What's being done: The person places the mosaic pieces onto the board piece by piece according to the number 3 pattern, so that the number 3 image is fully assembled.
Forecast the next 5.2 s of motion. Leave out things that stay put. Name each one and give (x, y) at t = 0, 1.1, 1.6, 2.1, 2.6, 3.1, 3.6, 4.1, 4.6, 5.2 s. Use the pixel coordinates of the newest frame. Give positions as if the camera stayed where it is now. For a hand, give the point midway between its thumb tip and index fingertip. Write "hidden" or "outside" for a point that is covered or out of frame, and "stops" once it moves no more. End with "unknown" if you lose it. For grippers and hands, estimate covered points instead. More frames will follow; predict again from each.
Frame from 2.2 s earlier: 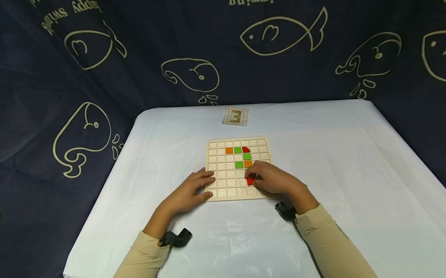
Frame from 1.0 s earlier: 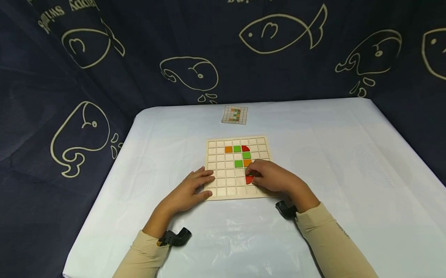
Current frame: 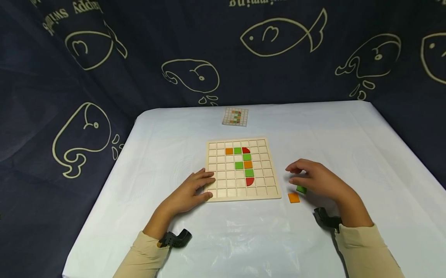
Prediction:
green square mosaic tile: (302, 188) (302, 187) (301, 185) (301, 184) (298, 181) (284, 173) (264, 171) (250, 171) (243, 174) (241, 181)
right hand: (290, 177) (301, 188) (301, 187) (301, 186) (299, 181) (284, 174) (263, 171) (250, 171) (242, 174) (240, 182)

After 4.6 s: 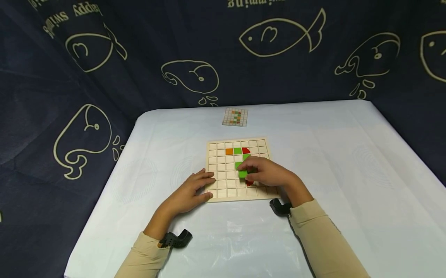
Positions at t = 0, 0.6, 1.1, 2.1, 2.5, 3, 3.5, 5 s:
right hand: (242, 174) (240, 182) (239, 184) (242, 183) (242, 182) (262, 175) (285, 182) (292, 196)

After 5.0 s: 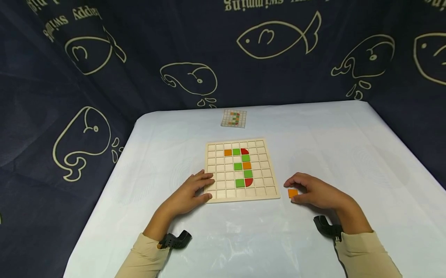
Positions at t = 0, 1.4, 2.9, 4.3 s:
orange square mosaic tile: (293, 193) (292, 190) (255, 174) hidden
right hand: (290, 196) (292, 193) (254, 176) unknown

